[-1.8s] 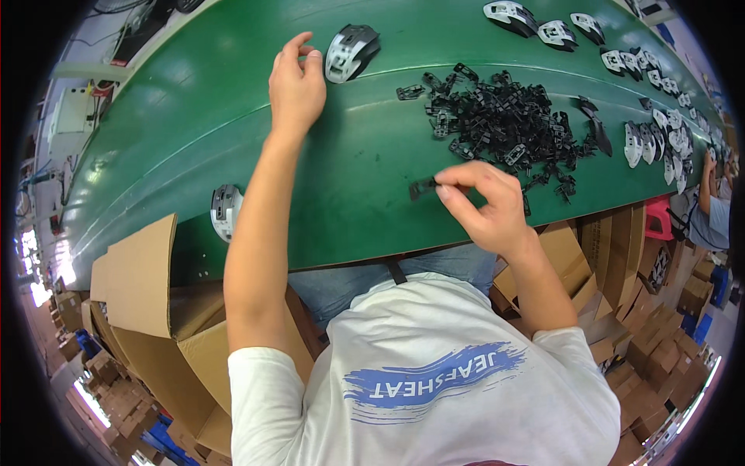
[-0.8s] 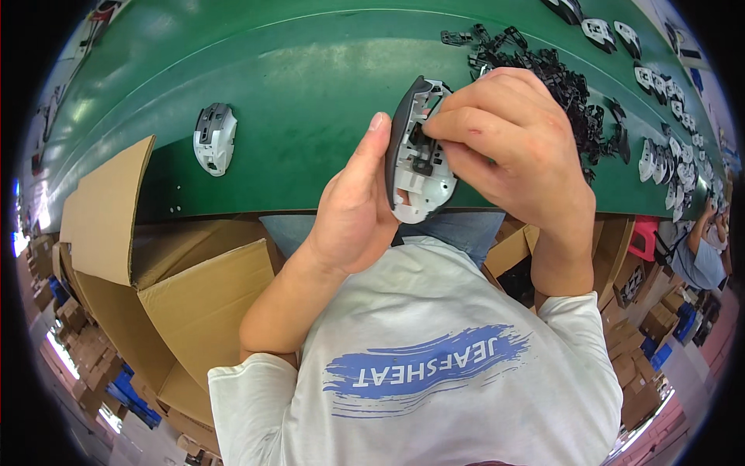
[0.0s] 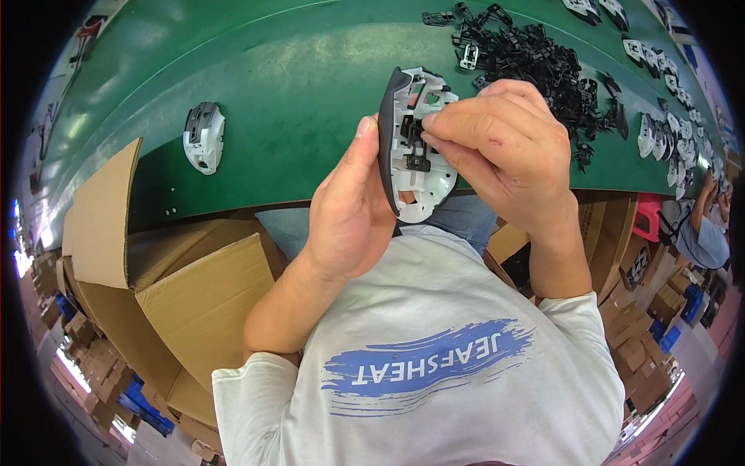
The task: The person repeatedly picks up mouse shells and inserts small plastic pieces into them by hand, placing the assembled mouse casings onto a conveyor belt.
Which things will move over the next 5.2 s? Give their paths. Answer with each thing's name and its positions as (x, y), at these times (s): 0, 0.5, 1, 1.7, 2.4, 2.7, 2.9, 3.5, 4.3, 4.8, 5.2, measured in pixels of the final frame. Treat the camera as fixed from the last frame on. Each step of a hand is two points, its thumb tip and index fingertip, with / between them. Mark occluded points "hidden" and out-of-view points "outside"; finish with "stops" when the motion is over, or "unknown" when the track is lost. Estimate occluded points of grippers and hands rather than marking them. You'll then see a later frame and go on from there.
white and black mouse shell: (417, 146) (426, 154) (427, 159) (425, 153) (281, 226) (126, 343) hidden hidden hidden hidden hidden
white and black mouse shell: hidden hidden hidden hidden hidden hidden hidden hidden outside (313, 105) (326, 111)
left hand: (358, 120)/(418, 100) (380, 125)/(429, 110) (385, 136)/(431, 109) (397, 172)/(393, 108) (261, 258)/(260, 193) (120, 349)/(119, 327) (143, 331)/(144, 321) (154, 30)/(164, 8) outside (286, 116)/(320, 90) (290, 123)/(338, 88)
right hand: (436, 143)/(436, 128) (447, 147)/(448, 138) (441, 147)/(451, 79) (427, 174)/(441, 95) (417, 210)/(403, 130) (506, 107)/(514, 102) (493, 106)/(495, 101) (478, 65)/(486, 58) (466, 74)/(469, 68) (446, 44)/(454, 35) (439, 66)/(446, 53)

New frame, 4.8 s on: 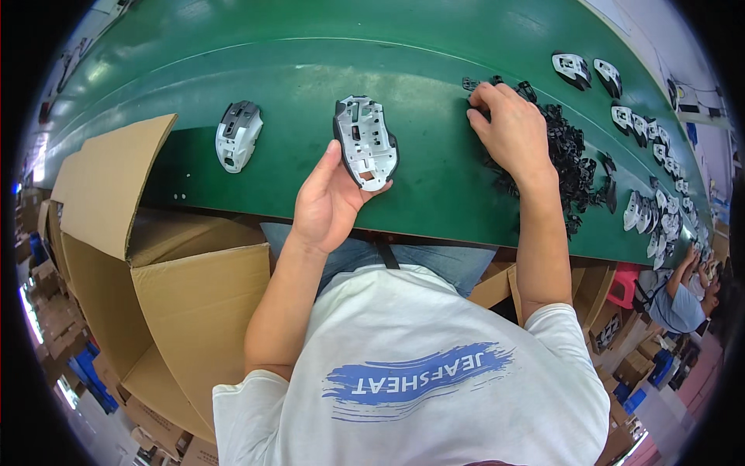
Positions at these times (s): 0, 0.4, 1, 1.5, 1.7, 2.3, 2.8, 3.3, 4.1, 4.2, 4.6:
white and black mouse shell: (365, 142) (385, 150) (419, 180) (418, 183) (409, 182) (422, 185) (425, 193) (433, 204) (425, 184) (417, 183) (254, 217)
small black plastic piece: hidden (458, 129) (425, 179) (421, 184) (411, 183) (425, 189) (428, 194) (428, 201) (421, 185) (413, 182) hidden
left hand: (327, 142)/(362, 126) (337, 151)/(384, 131) (388, 181)/(418, 155) (428, 210)/(418, 156) (418, 201)/(408, 154) (425, 212)/(421, 159) (426, 215)/(419, 166) (420, 218)/(425, 177) (403, 197)/(407, 165) (396, 193)/(399, 161) (243, 247)/(240, 202)
right hand: (475, 110)/(484, 104) (474, 135)/(482, 126) (438, 171)/(447, 152) (432, 177)/(440, 167) (428, 182)/(436, 170) (441, 187)/(449, 174) (440, 195)/(450, 179) (439, 202)/(456, 157) (423, 198)/(451, 139) (418, 196)/(443, 137) (404, 267)/(390, 224)

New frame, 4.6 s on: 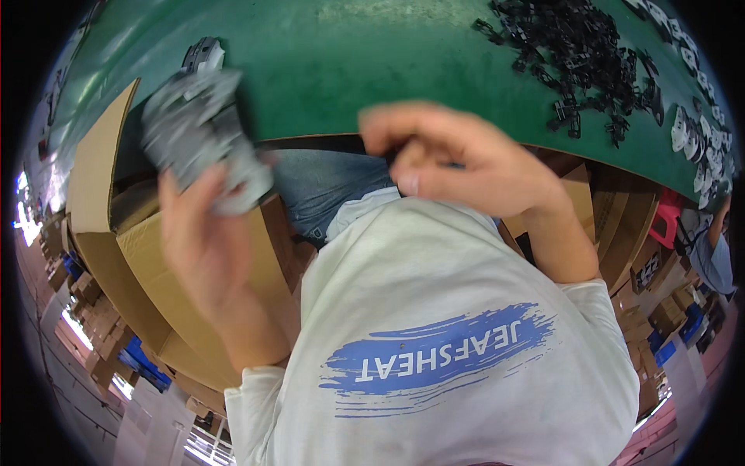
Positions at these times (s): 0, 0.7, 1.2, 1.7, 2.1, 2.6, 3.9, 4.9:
white and black mouse shell: (207, 140) (125, 298) hidden hidden hidden hidden hidden hidden
white and black mouse shell: hidden hidden hidden hidden outside outside (443, 123) (455, 122)
small black plastic piece: hidden hidden hidden hidden (422, 144) hidden (439, 111) (447, 129)
left hand: (195, 175)/(193, 128) (132, 305)/(138, 292) (166, 341)/(167, 330) (53, 149)/(52, 122) unknown
right hand: (407, 170)/(383, 117) (410, 136)/(406, 124) (391, 152)/(383, 143) (415, 186)/(395, 167) (446, 172)/(437, 153) (474, 112)/(478, 101) (448, 123)/(461, 121) (455, 141)/(480, 59)

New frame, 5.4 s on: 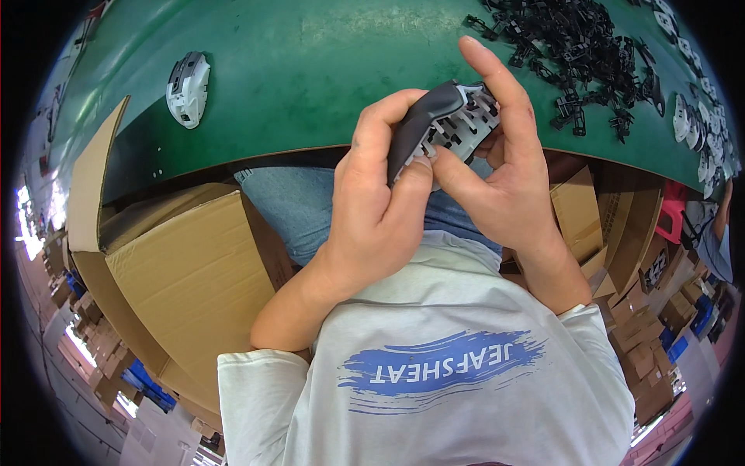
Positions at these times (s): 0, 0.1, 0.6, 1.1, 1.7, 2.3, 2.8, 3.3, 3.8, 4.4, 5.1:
white and black mouse shell: (442, 130) (437, 131) (414, 142) (115, 331) hidden hidden hidden hidden hidden hidden hidden
white and black mouse shell: hidden hidden hidden hidden hidden hidden hidden hidden outside (355, 48) (390, 103)
small black plastic piece: (436, 140) (429, 139) (409, 144) hidden hidden hidden hidden hidden hidden hidden hidden
small black plastic piece: hidden hidden hidden hidden hidden hidden hidden (550, 63) (496, 120) (448, 88) (454, 78)
left hand: (411, 155)/(419, 96) (408, 158)/(416, 98) (399, 164)/(398, 101) (109, 345)/(110, 309) (122, 290)/(116, 287) unknown
right hand: (438, 151)/(460, 48) (436, 152)/(459, 48) (424, 161)/(429, 61) (447, 42)/(443, 3) (453, 7)/outside (466, 24)/outside (480, 16)/outside (546, 80)/(564, 59) (489, 125)/(499, 110) (451, 99)/(457, 82) (455, 89)/(466, 76)

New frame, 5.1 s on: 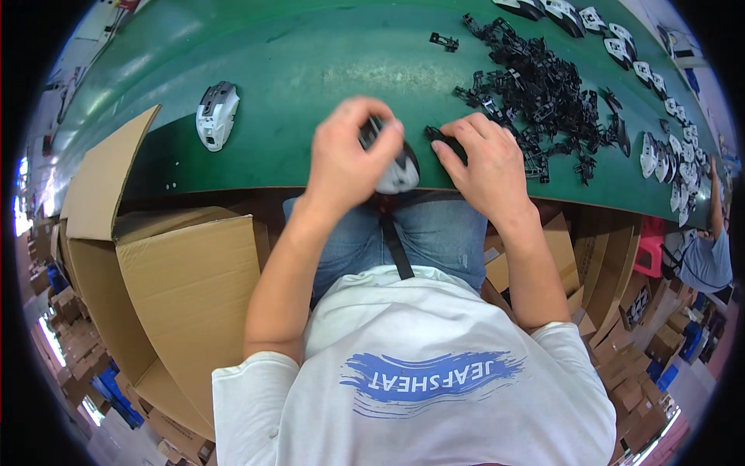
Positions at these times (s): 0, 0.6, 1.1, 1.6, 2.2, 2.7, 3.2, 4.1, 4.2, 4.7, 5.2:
white and black mouse shell: (391, 157) (363, 89) (336, 100) (394, 145) (448, 176) (393, 160) (409, 175) (420, 174) (421, 178) (432, 181) (428, 164)
small black plastic piece: (440, 137) (441, 142) (443, 146) (396, 167) (445, 109) (419, 171) (409, 177) (416, 167) (416, 173) (428, 178) (423, 170)
left hand: (398, 129)/(383, 117) (339, 116)/(379, 77) (322, 90)/(341, 76) (340, 134)/(398, 116) (386, 153)/(433, 124) (325, 142)/(396, 116) (346, 153)/(415, 130) (371, 142)/(431, 132) (373, 143)/(432, 134) (382, 152)/(434, 135) (410, 186)/(411, 139)
right hand: (441, 147)/(449, 136) (442, 135)/(449, 129) (452, 148)/(453, 143) (410, 162)/(416, 153) (457, 110)/(466, 96) (428, 172)/(437, 164) (434, 175)/(443, 170) (439, 167)/(441, 165) (436, 171)/(438, 168) (444, 171)/(456, 121) (433, 186)/(444, 116)

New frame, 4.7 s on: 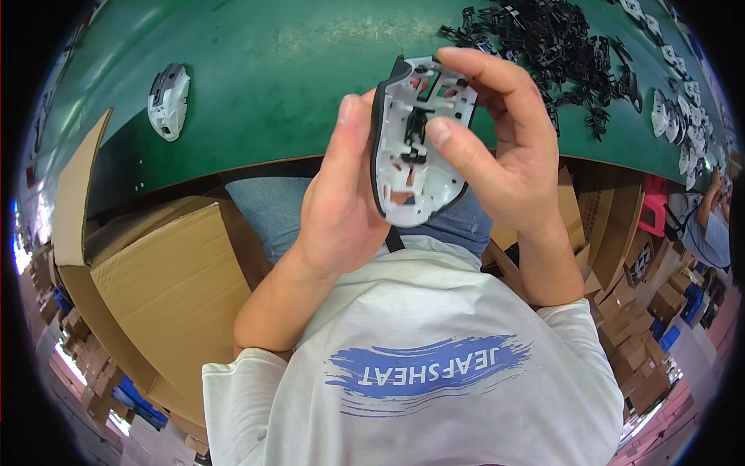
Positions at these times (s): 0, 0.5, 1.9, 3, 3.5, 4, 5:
white and black mouse shell: (421, 140) (417, 118) (357, 163) (335, 157) (108, 346) hidden hidden
small black plastic piece: (416, 135) (409, 125) (349, 165) hidden hidden hidden hidden
small black plastic piece: outside outside outside outside outside outside (511, 36)
left hand: (351, 107)/(420, 80) (395, 147)/(391, 89) (297, 125)/(335, 80) (303, 155)/(315, 96) (93, 361)/(87, 333) (89, 293)/(87, 283) outside
right hand: (437, 126)/(448, 59) (424, 145)/(431, 56) (376, 181)/(345, 65) (375, 222)/(341, 203) (467, 43)/(465, 16) (423, 6)/outside (519, 60)/(524, 24)

